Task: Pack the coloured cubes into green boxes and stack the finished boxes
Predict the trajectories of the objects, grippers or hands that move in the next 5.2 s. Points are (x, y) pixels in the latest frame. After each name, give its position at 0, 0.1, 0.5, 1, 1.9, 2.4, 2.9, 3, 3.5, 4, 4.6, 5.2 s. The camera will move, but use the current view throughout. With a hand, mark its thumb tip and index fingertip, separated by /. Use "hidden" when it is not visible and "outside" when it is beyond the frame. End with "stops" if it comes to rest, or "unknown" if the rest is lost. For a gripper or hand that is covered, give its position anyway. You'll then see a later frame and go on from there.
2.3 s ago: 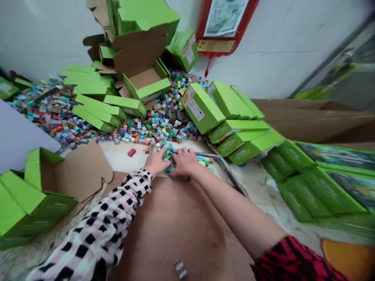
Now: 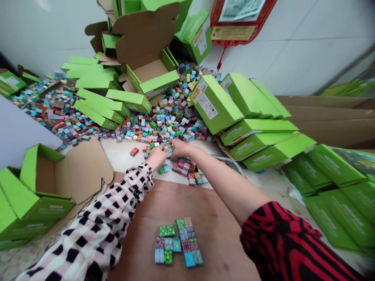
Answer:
rectangular block of coloured cubes: (189, 242) (189, 242) (189, 242) (189, 242) (189, 242) (189, 242) (189, 242) (189, 242) (189, 242) (189, 242) (198, 250) outside
multicoloured patterned cube cluster: (168, 149) (167, 149) (164, 148) (160, 163) (184, 220) stops
pink and white cube cluster: hidden hidden hidden hidden hidden (182, 169) (178, 184) (167, 207) outside outside outside outside
red and blue cube cluster: hidden hidden hidden hidden (182, 163) (209, 204) (217, 215) (212, 227) outside outside outside outside
right hand: (172, 160)/(169, 147) (170, 161)/(168, 145) (167, 161)/(166, 143) (163, 176)/(161, 159) (181, 168)/(184, 163) (211, 214)/(208, 200) (214, 223)/(208, 206) (214, 243)/(203, 217) outside outside outside/(190, 247) outside

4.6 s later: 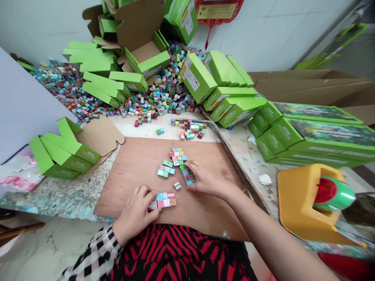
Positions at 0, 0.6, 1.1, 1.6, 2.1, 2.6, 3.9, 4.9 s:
rectangular block of coloured cubes: (188, 174) (191, 201) (164, 210) (157, 206) (157, 205) (161, 200) (156, 198) (167, 197)
green and blue cube cluster: (166, 169) (166, 169) (166, 169) (166, 169) (166, 169) (166, 169) (173, 195) (178, 197)
pink and white cube cluster: (157, 203) (153, 193) (155, 188) (152, 192) (150, 193) (158, 186) hidden hidden
red and blue cube cluster: (169, 200) (162, 186) (162, 181) (160, 183) (160, 183) (162, 180) hidden hidden
black and white patterned cube piece: (177, 186) (177, 186) (177, 186) (177, 186) (175, 188) hidden (187, 178) (187, 178)
left hand: (158, 207)/(160, 196) (155, 196)/(152, 189) (155, 191)/(154, 184) (148, 190)/(151, 183) (153, 208)/(147, 183) (165, 206)/(154, 182) (159, 209)/(158, 180) (176, 203)/(175, 187)
right hand: (189, 186)/(182, 166) (191, 216)/(191, 196) (161, 220)/(163, 197) (155, 222)/(158, 193) (166, 202)/(172, 192) (180, 175)/(174, 167) (176, 208)/(164, 184) (181, 207)/(172, 186)

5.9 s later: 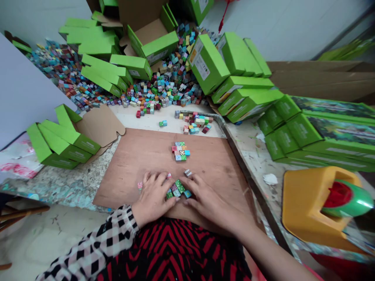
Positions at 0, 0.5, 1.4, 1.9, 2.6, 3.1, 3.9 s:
rectangular block of coloured cubes: (169, 192) (170, 192) (171, 192) (171, 192) (154, 186) stops
green and blue cube cluster: (181, 188) (181, 188) (196, 192) (195, 188) (199, 188) (202, 184) (198, 178)
left hand: (177, 199)/(176, 182) (176, 198)/(176, 182) (178, 200)/(174, 178) (177, 198)/(177, 178) (194, 190)/(193, 189) (194, 195)/(191, 193) (194, 194)/(193, 195)
right hand: (188, 199)/(177, 180) (190, 192)/(180, 179) (201, 196)/(189, 186) (207, 188)/(190, 181) (202, 189)/(197, 190) (204, 184)/(199, 181) (198, 181)/(191, 175)

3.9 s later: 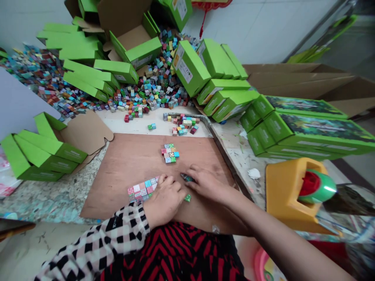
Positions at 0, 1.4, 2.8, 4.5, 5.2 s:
open green cardboard box: (70, 133) (70, 133) (70, 133) (63, 117) (133, 156)
rectangular block of coloured cubes: (145, 190) (155, 195) (163, 190) (160, 189) (160, 189)
green and blue cube cluster: (187, 179) (164, 181) (193, 164) hidden (181, 161)
left hand: (183, 195)/(184, 196) (141, 209)/(146, 182) (152, 210)/(149, 177) (62, 139)/(51, 136) (119, 182)/(123, 171)
right hand: (188, 182)/(181, 176) (170, 186)/(165, 185) (194, 169)/(193, 159) (44, 114)/(51, 113) (154, 167)/(153, 173)

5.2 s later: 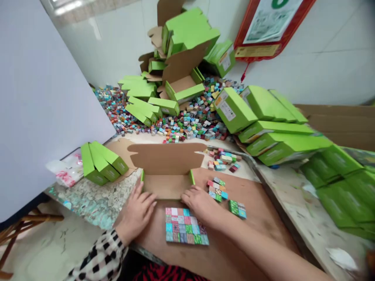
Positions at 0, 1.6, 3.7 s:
open green cardboard box: (168, 180) (185, 183) hidden
rectangular block of coloured cubes: (185, 227) (184, 228) (176, 184)
left hand: (152, 202)/(157, 192) (172, 254)/(179, 210) unknown
right hand: (187, 198)/(185, 203) (194, 239)/(182, 209) (189, 195)/(186, 181)

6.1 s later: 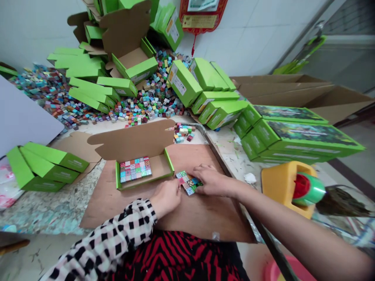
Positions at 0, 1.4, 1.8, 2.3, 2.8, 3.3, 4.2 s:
green and blue cube cluster: (196, 183) (201, 189) (200, 192) (199, 190) (196, 190) (192, 191) (197, 186)
multicoloured patterned cube cluster: (185, 182) (186, 192) (186, 195) (178, 197) (177, 195) (177, 193) (180, 191)
left hand: (178, 188)/(179, 190) (190, 206)/(182, 177) (188, 210)/(185, 182) (180, 216)/(179, 181) (176, 214)/(180, 184) (175, 206)/(176, 178) (178, 203)/(182, 181)
right hand: (197, 190)/(189, 179) (207, 199)/(199, 185) (196, 200)/(191, 190) (194, 198)/(194, 184) (181, 208)/(183, 199) (189, 185)/(186, 183) (196, 193)/(190, 180)

